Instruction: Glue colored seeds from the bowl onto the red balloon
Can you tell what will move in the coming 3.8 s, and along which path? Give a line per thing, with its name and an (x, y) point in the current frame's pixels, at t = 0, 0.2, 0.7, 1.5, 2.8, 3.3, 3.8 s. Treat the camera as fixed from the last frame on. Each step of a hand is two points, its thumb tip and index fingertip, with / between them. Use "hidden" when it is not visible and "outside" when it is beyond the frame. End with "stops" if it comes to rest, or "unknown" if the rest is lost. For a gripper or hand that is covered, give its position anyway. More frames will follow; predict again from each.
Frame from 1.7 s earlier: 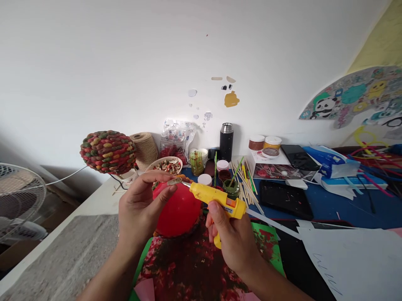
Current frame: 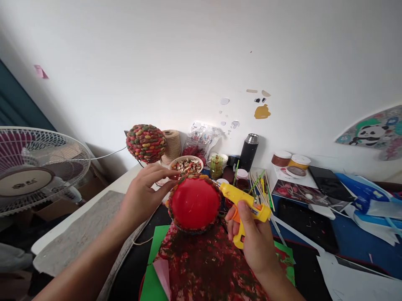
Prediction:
left hand: (177, 178)/(180, 176) (180, 178)/(180, 174) (182, 179)/(184, 181) (182, 179)/(184, 181) (183, 176)/(183, 185) (161, 170)/(183, 181) (147, 158)/(158, 168)
right hand: (236, 199)/(231, 228) (236, 200)/(228, 225) (235, 199)/(223, 221) (234, 201)/(221, 220) (238, 199)/(222, 218) (241, 197)/(223, 215) (249, 196)/(229, 213)

